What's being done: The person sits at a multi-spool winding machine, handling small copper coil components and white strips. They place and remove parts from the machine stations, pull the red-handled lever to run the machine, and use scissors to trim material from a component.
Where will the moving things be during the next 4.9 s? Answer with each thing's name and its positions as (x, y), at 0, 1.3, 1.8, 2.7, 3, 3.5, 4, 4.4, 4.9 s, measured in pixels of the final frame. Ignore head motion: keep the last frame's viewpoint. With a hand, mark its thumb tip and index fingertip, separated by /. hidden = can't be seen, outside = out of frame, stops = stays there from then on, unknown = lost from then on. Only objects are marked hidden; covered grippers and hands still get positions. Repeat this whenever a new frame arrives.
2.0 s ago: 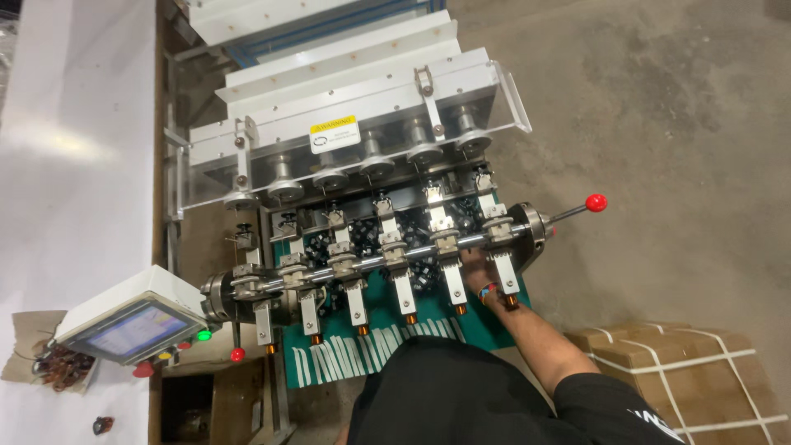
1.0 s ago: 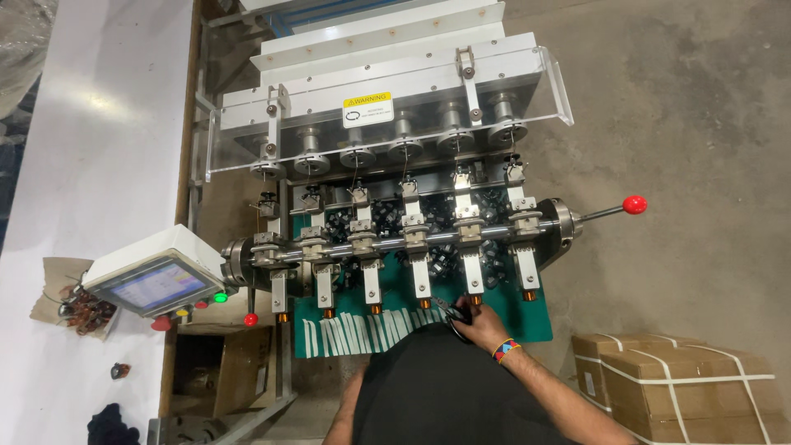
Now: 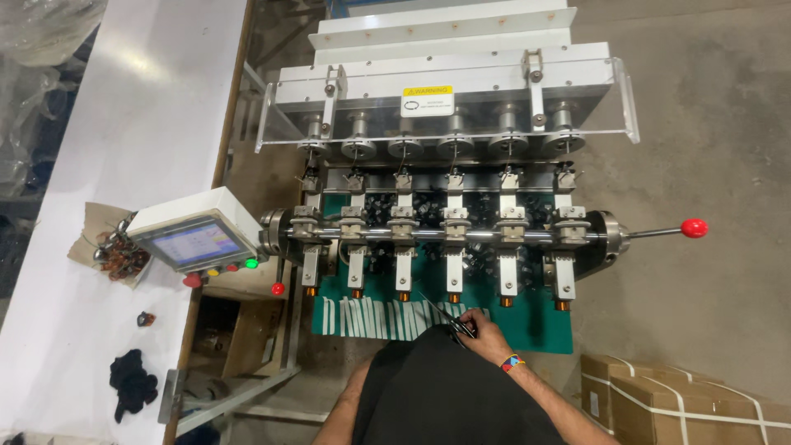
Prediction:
black-handled scissors: (455, 323) (423, 331) (433, 331) (627, 268) (627, 215) (616, 247) (637, 266) (543, 219) (579, 280)
left hand: (387, 347)/(394, 351) (355, 373)/(356, 383) (359, 372)/(357, 380) (479, 269)/(485, 271) (550, 185)/(536, 189) (552, 180)/(548, 178) (573, 196)/(561, 196) (494, 198)/(483, 203) (520, 188)/(517, 186)
right hand: (454, 329)/(458, 313) (420, 339)/(428, 325) (430, 340)/(439, 326) (642, 292)/(637, 247) (628, 227)/(627, 193) (616, 259)/(603, 227) (654, 281)/(624, 252) (552, 230)/(550, 200) (602, 295)/(582, 265)

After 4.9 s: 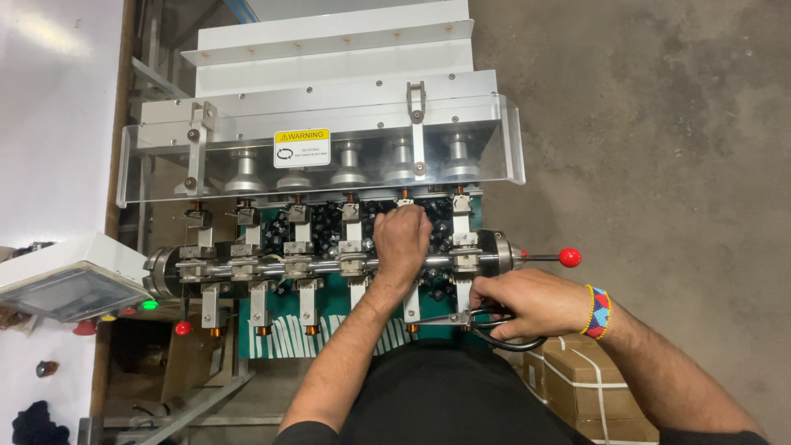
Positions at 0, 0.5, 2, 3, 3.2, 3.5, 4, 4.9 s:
black-handled scissors: (476, 321) (398, 256) (372, 317) (363, 343) (345, 307) (290, 257) (307, 327) (261, 313)
left hand: (426, 215)/(424, 212) (356, 234)/(349, 230) (314, 225)/(312, 226) (340, 223)/(337, 230) (311, 235)/(304, 234) (263, 229)/(257, 233) (287, 229)/(285, 231) (208, 227)/(206, 228)
right hand: (496, 338)/(479, 305) (407, 272)/(407, 237) (385, 329)/(374, 297) (377, 356)/(359, 325) (360, 325)/(353, 286) (299, 280)/(301, 241) (319, 344)/(309, 312) (275, 328)/(271, 297)

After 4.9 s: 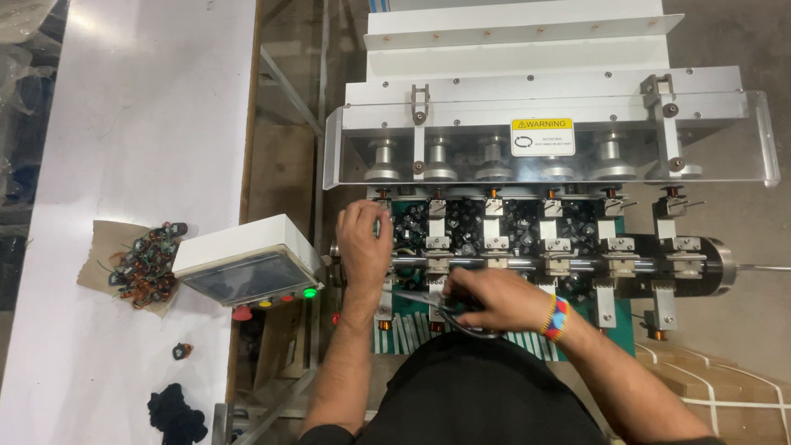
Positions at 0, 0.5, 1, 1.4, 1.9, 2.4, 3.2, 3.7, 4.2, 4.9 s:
black-handled scissors: (442, 305) (568, 332) hidden hidden hidden hidden hidden hidden hidden hidden
small copper coil: (661, 335) (661, 335) (661, 335) (661, 335) (661, 335) (661, 335) (606, 363) (517, 374) (505, 374) (512, 364)
left hand: (384, 215)/(383, 216) (396, 221)/(394, 226) (485, 230)/(501, 211) (487, 211)/(489, 208) (527, 218)/(526, 209) (612, 318)/(602, 318) (578, 372)/(579, 348) (499, 373)/(505, 349) (489, 372)/(492, 351) (499, 367)/(493, 343)
right hand: (461, 321)/(452, 290) (561, 340)/(568, 324) (559, 284)/(557, 266) (573, 351)/(569, 345) (600, 360)/(597, 353) (600, 364)/(597, 356) (589, 339)/(578, 359) (521, 361)/(513, 390) (509, 379)/(509, 379) (549, 320)/(547, 306)

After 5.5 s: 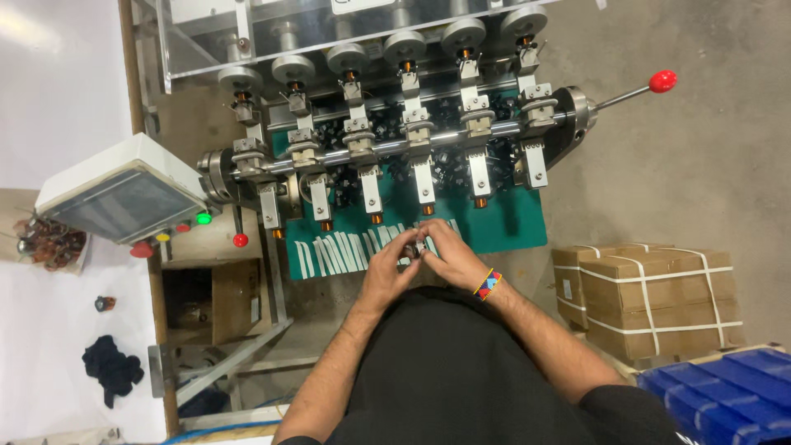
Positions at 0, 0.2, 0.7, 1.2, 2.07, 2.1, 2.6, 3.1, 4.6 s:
small copper coil: (413, 250) (412, 257) (389, 274) (383, 270) (447, 233) (450, 232) (484, 212) stops
small copper coil: (481, 201) (481, 201) (481, 201) (481, 201) (480, 202) (480, 203) (429, 261) (370, 275) (411, 247)
white tape strip: (430, 247) (423, 282) (393, 274) (386, 270) hidden hidden hidden hidden hidden
left hand: (417, 260)/(414, 230) (413, 269)/(416, 248) (377, 272)/(391, 267) (385, 281)/(383, 246) (429, 270)/(424, 260) (430, 269)/(425, 260) (428, 265)/(434, 246) (385, 286)/(387, 262) (413, 254)/(405, 236)
right hand: (423, 251)/(420, 236) (424, 264)/(426, 250) (403, 275)/(399, 266) (394, 264)/(395, 260) (483, 200)/(463, 205) (485, 198)/(462, 206) (442, 252)/(432, 272) (410, 264)/(405, 251) (436, 258)/(437, 249)

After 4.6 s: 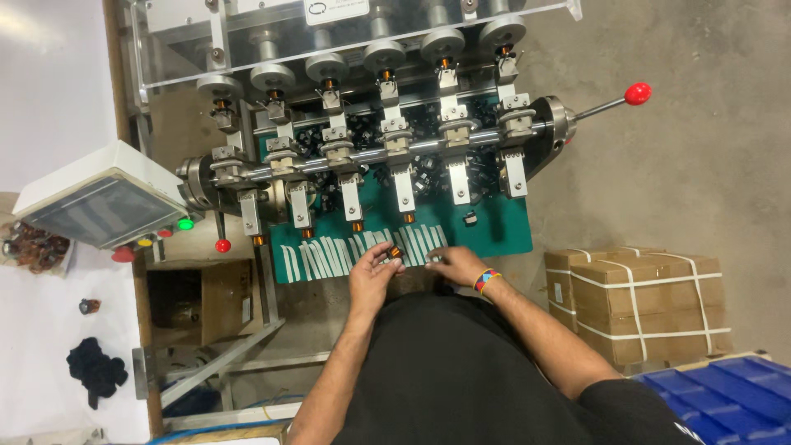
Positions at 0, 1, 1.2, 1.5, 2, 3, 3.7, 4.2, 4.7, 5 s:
small copper coil: (394, 253) (373, 261) (349, 266) (349, 285) (358, 276) (474, 235) (478, 216) stops
small copper coil: (409, 218) (409, 218) (409, 218) (409, 218) (409, 218) (409, 218) (399, 235) (350, 268) (371, 273) (387, 263)
white tape strip: (442, 237) (391, 289) (374, 278) (362, 283) (368, 277) hidden hidden hidden hidden hidden
left hand: (398, 259)/(391, 241) (377, 277)/(379, 255) (363, 276)/(365, 256) (346, 281)/(361, 272) (364, 288)/(363, 254) (420, 271)/(415, 268) (376, 273)/(378, 261) (362, 276)/(365, 253) (383, 285)/(385, 265) (390, 272)/(395, 250)
right hand: (421, 264)/(422, 255) (385, 266)/(387, 248) (383, 298)/(383, 298) (370, 283)/(365, 276) (374, 271)/(377, 264) (468, 235)/(471, 223) (412, 220)/(405, 237) (384, 259)/(377, 282) (396, 265)/(397, 268) (405, 275)/(406, 278)

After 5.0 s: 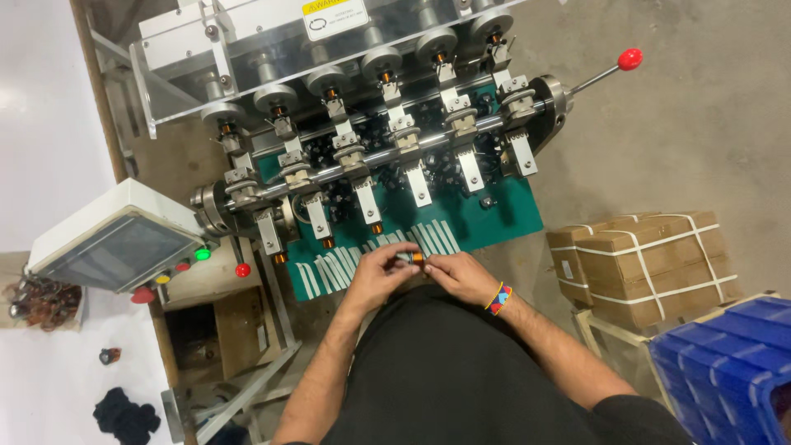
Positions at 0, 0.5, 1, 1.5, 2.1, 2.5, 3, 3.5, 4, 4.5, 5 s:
small copper coil: (413, 257) (419, 226) (408, 243) (390, 245) (379, 265) (399, 263) (421, 234) (381, 264) (373, 274) (398, 262) (469, 217)
white tape strip: (451, 236) (451, 236) (451, 236) (451, 236) (451, 236) (442, 239) (432, 268) (402, 268) (386, 272) (405, 259) hidden
left hand: (412, 270)/(412, 248) (414, 244)/(406, 222) (414, 257)/(404, 237) (389, 260)/(388, 239) (384, 277)/(378, 257) (406, 273)/(396, 256) (421, 264)/(414, 227) (398, 273)/(395, 253) (387, 280)/(389, 259) (413, 273)/(401, 247) (375, 206)/(363, 199)
right hand: (427, 270)/(428, 273) (445, 266)/(448, 274) (433, 272)/(436, 278) (399, 293)/(406, 297) (451, 233)/(451, 216) (439, 237)/(441, 233) (431, 252)/(427, 238) (414, 283)/(415, 283) (404, 262)/(405, 251) (417, 269)/(412, 254) (462, 218)/(461, 209)

